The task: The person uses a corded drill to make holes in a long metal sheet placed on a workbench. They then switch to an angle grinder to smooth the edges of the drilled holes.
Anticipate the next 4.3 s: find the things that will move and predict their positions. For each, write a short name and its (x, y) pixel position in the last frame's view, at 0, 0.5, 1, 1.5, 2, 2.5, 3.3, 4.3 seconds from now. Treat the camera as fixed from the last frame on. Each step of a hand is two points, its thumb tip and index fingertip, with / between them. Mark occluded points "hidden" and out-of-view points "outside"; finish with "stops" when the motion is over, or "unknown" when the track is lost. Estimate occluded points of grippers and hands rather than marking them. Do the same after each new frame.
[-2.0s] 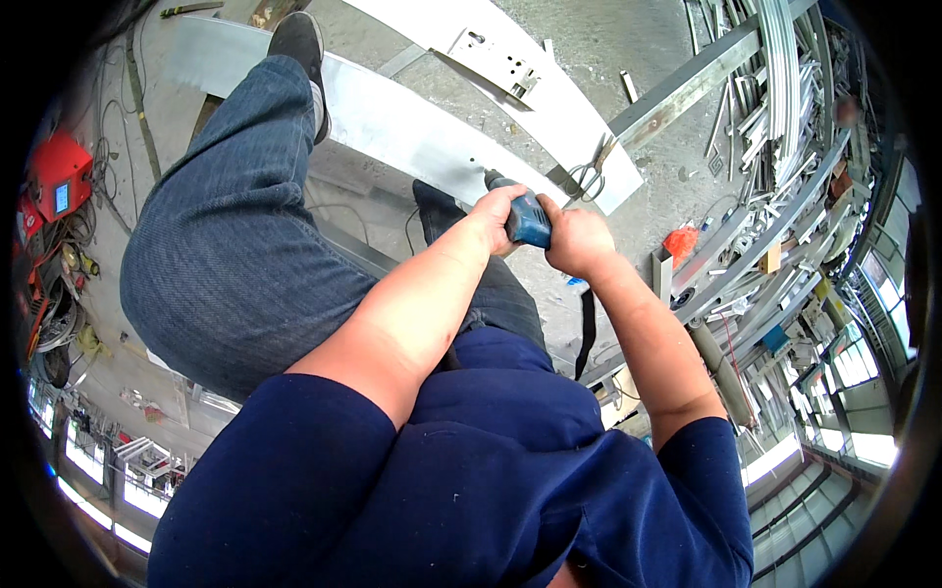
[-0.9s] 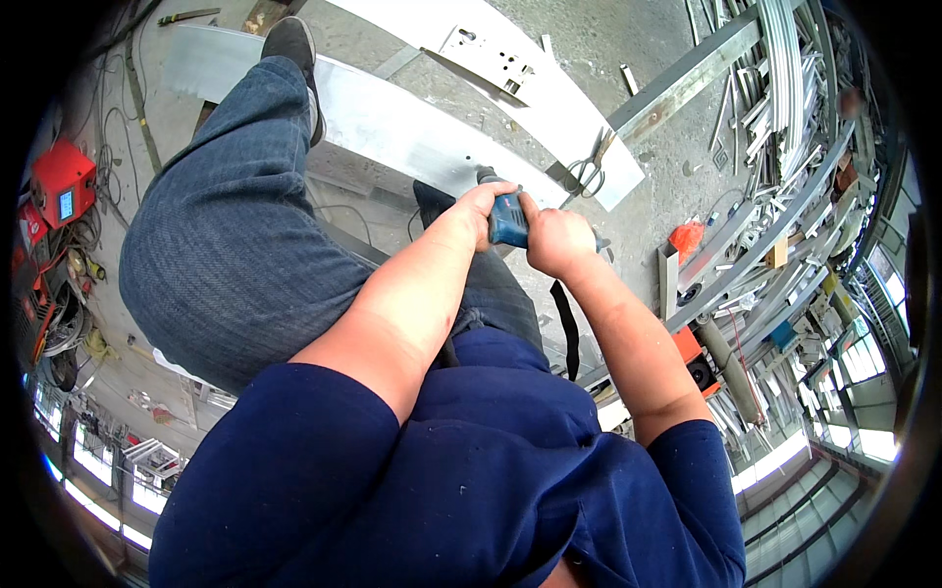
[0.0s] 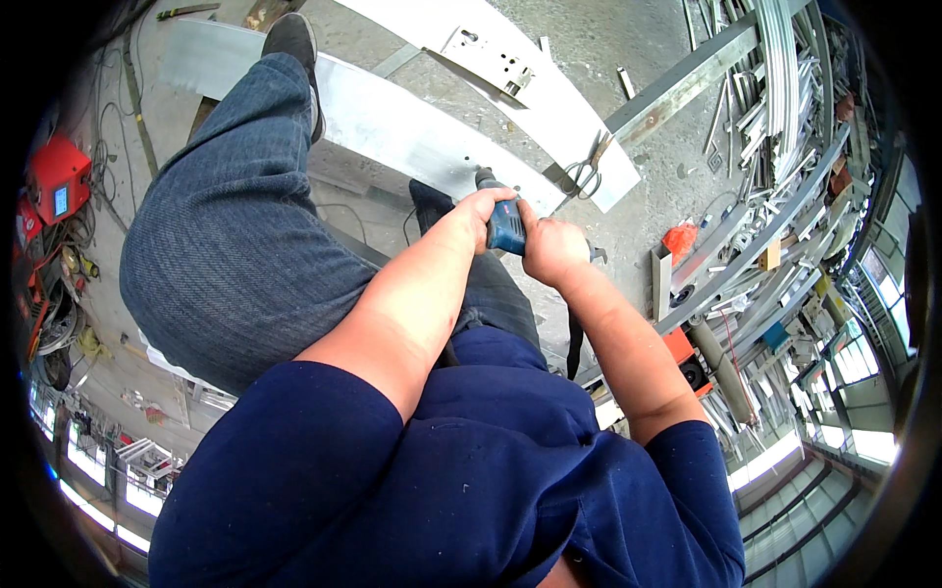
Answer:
blue corded drill: (503, 222) (504, 221) (508, 212) (502, 216) (526, 244) (550, 264) (548, 274) (542, 312)
long metal sheet with drilled holes: (377, 116) (377, 116) (377, 116) (377, 116) (377, 116) (377, 116) (388, 124) (401, 133)
left hand: (514, 190)/(516, 205) (515, 192)/(516, 207) (516, 180)/(520, 195) (508, 187)/(513, 198) (541, 223)/(534, 229) (541, 320)/(541, 255) (370, 177)/(358, 129) (382, 121)/(395, 113)
right hand: (537, 249)/(526, 204) (537, 250)/(526, 205) (546, 236)/(528, 191) (531, 241)/(521, 198) (536, 296)/(554, 239) (555, 268)/(533, 243) (551, 277)/(538, 271) (543, 321)/(533, 301)

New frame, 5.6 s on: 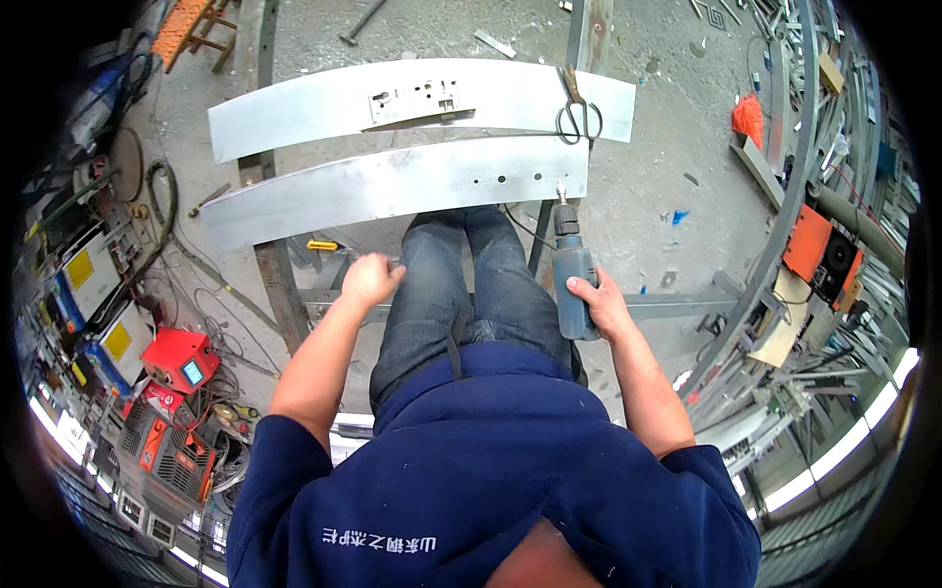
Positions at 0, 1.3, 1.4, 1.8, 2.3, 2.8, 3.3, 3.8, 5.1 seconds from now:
blue corded drill: (573, 275) (535, 248) (538, 246) (548, 227) (544, 227) (546, 228) (547, 227) (552, 216) (547, 207)
left hand: (405, 273)/(386, 277) (524, 209)/(532, 217) (530, 208)/(538, 218) (544, 201)/(552, 210) (538, 201)/(546, 213) (539, 202)/(546, 216) (539, 201)/(548, 214) (540, 184)/(549, 197) (531, 179)/(546, 191)
right hand: (568, 281)/(574, 270) (571, 289)/(557, 228) (578, 282)/(559, 227) (586, 258)/(566, 209) (580, 257)/(557, 209) (580, 257)/(558, 210) (581, 257)/(558, 209) (588, 237)/(561, 191) (584, 226)/(555, 184)

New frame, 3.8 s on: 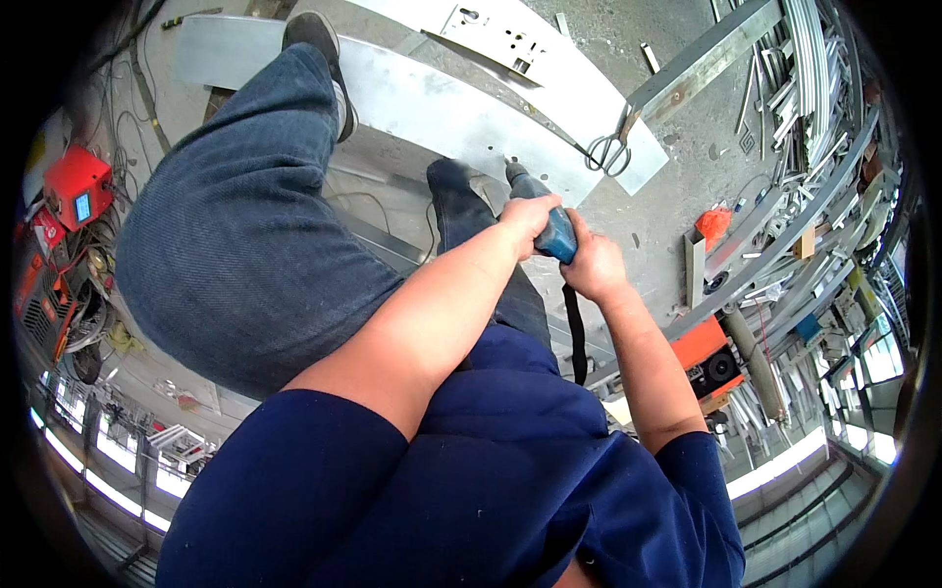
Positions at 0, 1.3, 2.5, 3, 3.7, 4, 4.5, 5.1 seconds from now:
blue corded drill: (548, 223) (550, 214) (522, 204) (532, 207) (522, 200) (523, 199) stops
left hand: (556, 190)/(550, 203) (551, 181)/(551, 196) (521, 164)/(537, 183) (537, 168)/(542, 188) (527, 163)/(536, 179) stops
right hand: (571, 261)/(571, 208) (579, 252)/(574, 201) (560, 226)/(549, 183) (567, 233)/(556, 189) (557, 221)/(547, 184) stops

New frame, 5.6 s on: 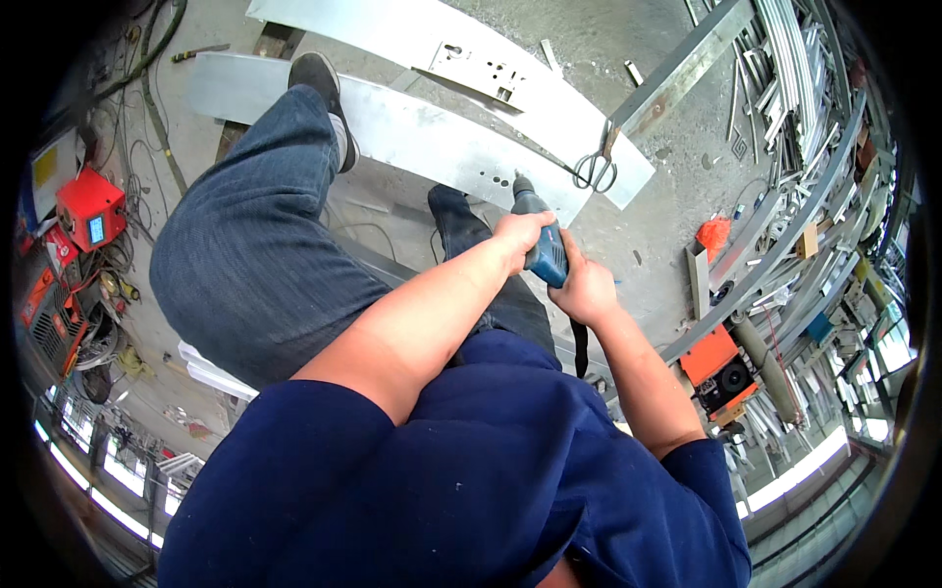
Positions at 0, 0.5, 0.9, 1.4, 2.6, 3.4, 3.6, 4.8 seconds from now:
blue corded drill: (542, 240) (517, 231) (463, 243) (452, 246) (361, 275) (362, 268) (366, 267) (348, 264)
large metal scissors: (599, 162) (599, 162) (599, 154) (611, 171) (583, 373) (521, 363) (516, 365) (496, 392)
left hand: (550, 215)/(544, 224) (542, 259)/(526, 219) (478, 283)/(461, 229) (464, 297)/(448, 229) (353, 327)/(356, 246) (338, 287)/(348, 240) (341, 285)/(353, 236) (324, 286)/(330, 241)
right hand: (553, 290)/(564, 230) (498, 297)/(510, 254) (572, 174)/(590, 176) (591, 173)/(599, 170) (551, 342)/(498, 333) (472, 354)/(517, 341) (467, 356)/(511, 340) (456, 356)/(465, 362)

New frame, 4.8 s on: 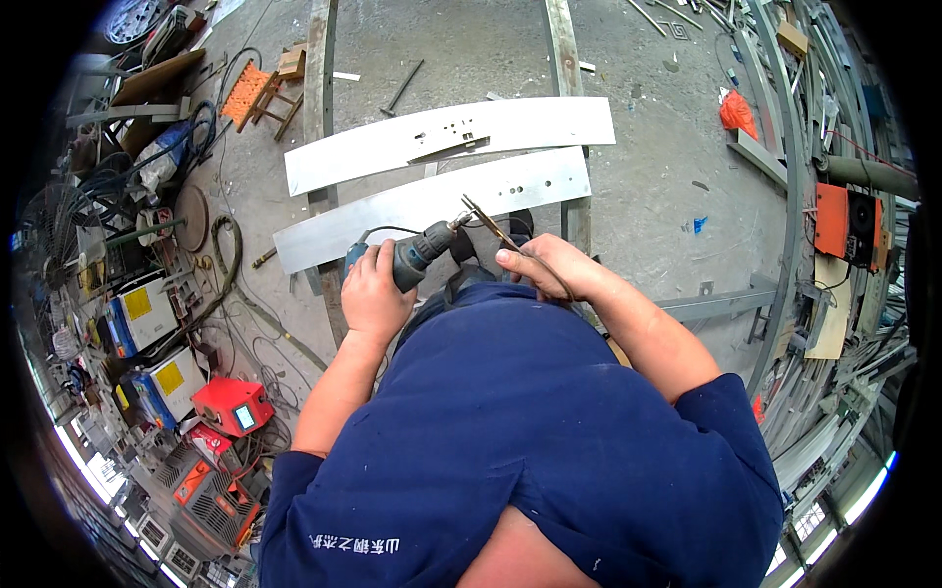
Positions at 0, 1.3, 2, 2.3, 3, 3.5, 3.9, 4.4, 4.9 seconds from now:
blue corded drill: (411, 256) (409, 297) (417, 313) (415, 290) (372, 285) (394, 297) (419, 246) (432, 226) (436, 221)
large metal scissors: (508, 243) (512, 249) (525, 288) (572, 199) (603, 218) (568, 128) (567, 138) stops
left hand: (407, 284)/(389, 240) (420, 332)/(415, 275) (413, 347)/(428, 294) (416, 323)/(418, 268) (395, 266)/(383, 256) (436, 263)/(410, 251) (455, 205)/(438, 195) (433, 178)/(450, 183) (470, 251)/(488, 235)
right hand: (495, 260)/(527, 283) (504, 302)/(522, 257) (548, 321)/(543, 252) (544, 240)/(555, 226) (596, 229)/(606, 233) (568, 139)/(574, 130) (479, 180)/(470, 174) (433, 269)/(438, 220) (471, 221)/(475, 207)

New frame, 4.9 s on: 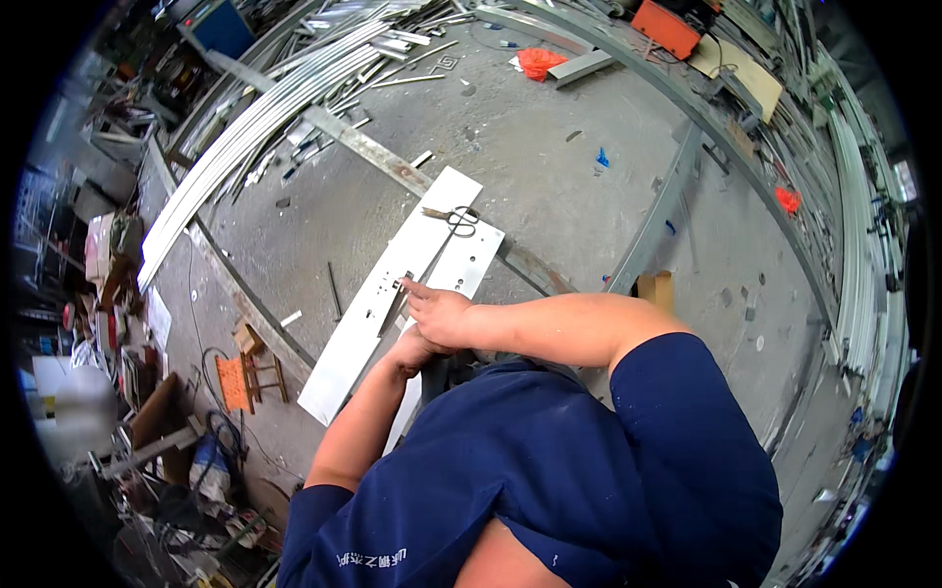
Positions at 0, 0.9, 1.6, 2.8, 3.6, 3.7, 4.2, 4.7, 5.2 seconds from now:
blue corded drill: (427, 355) (422, 346) (608, 230) (555, 255) stops
left hand: (453, 348)/(456, 328) (386, 281)/(410, 288) (381, 407)/(379, 413) (376, 354)/(368, 363) (362, 318)/(357, 319) (373, 312)/(365, 314) (384, 355)/(376, 357) (383, 323)/(375, 325) (386, 334)/(372, 333)
right hand: (434, 330)/(430, 320) (502, 373)/(486, 332) (612, 215)/(614, 218) (593, 308)/(600, 316) (549, 458)/(544, 461) (548, 453)/(543, 456) (574, 453)/(571, 453) (543, 484)/(541, 484) (565, 485)/(565, 485)

